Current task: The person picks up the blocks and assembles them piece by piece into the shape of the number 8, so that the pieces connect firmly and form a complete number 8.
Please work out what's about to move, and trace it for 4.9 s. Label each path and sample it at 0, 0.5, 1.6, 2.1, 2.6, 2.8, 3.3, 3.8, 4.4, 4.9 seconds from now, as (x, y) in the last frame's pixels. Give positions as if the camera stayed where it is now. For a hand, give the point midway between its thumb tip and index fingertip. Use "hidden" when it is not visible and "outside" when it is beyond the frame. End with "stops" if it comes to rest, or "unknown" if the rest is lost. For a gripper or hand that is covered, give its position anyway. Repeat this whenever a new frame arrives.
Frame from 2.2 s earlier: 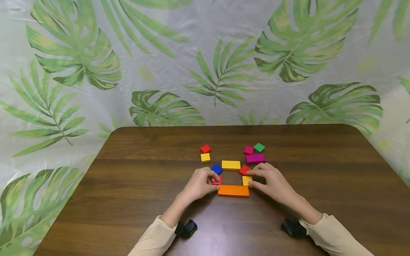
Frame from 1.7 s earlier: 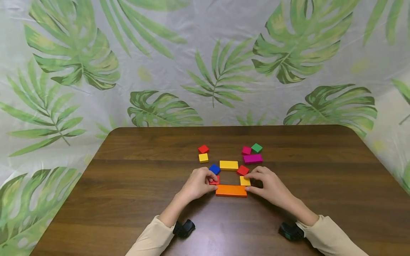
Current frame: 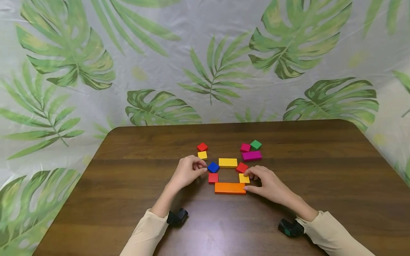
yellow square block: (202, 155) (202, 155) (199, 164) (198, 181) (202, 197) (207, 199) (212, 198) stops
left hand: (210, 169) (202, 155) (200, 165) (198, 181) (202, 197) (207, 199) (213, 199) stops

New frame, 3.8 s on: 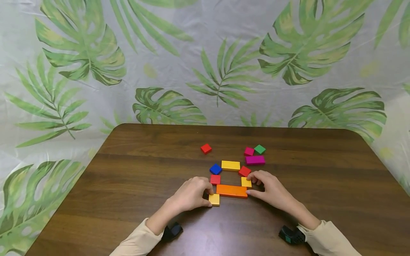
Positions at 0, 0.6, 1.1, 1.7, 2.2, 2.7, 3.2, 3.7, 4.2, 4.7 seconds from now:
red square block: (206, 149) (206, 149) (206, 149) (206, 149) (206, 149) (206, 149) (206, 149) (205, 153) (199, 163) (198, 172)
left hand: (215, 200) (215, 200) (215, 199) (214, 195) (204, 163) (205, 145) (209, 146) (208, 150) (203, 160) (201, 170)

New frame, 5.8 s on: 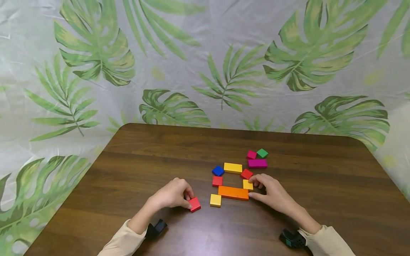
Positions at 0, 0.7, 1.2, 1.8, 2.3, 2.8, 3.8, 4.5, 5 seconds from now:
red square block: (194, 204) (207, 214) (212, 214) stops
green square block: (262, 154) (262, 154) (262, 154) (262, 154) (262, 154) (262, 154) (262, 154) (263, 153) (280, 160)
left hand: (194, 202) (206, 211) (211, 212) (212, 211) (213, 211) (213, 197) (223, 193) stops
right hand: (250, 189) (250, 188) (250, 188) (250, 188) (250, 188) (250, 188) (266, 167) (266, 153) (282, 161)

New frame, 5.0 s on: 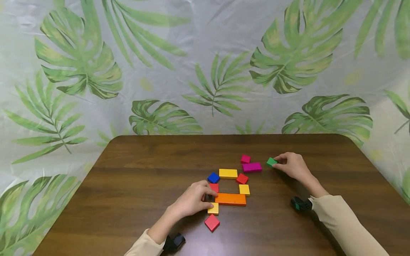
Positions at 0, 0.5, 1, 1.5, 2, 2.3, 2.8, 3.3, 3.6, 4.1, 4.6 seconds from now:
green square block: (272, 162) (276, 175) (271, 191) (257, 209) (249, 211) stops
right hand: (275, 162) (279, 175) (275, 191) (260, 206) (253, 210) (251, 210) (250, 209) (251, 208) (251, 208) (256, 197) (263, 168)

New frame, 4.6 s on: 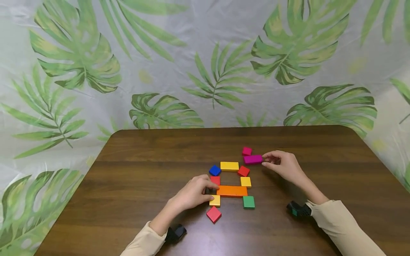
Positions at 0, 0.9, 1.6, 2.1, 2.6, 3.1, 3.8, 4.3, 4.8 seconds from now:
pink square block: (247, 151) (247, 152) (256, 150) (268, 153) (277, 168) (277, 183) (272, 201) (268, 215) (255, 219)
right hand: (264, 161) (251, 150) (261, 149) (272, 153) (279, 167) (278, 182) (273, 201) (270, 216) (256, 218)

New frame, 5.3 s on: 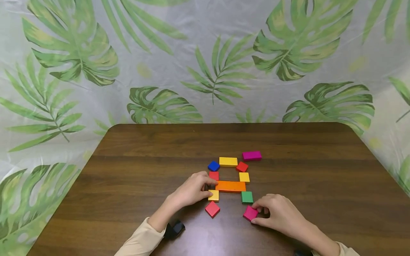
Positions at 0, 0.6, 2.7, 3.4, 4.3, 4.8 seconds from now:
right hand: (254, 215) (254, 215) (256, 207) (264, 164) (257, 155) (262, 159)

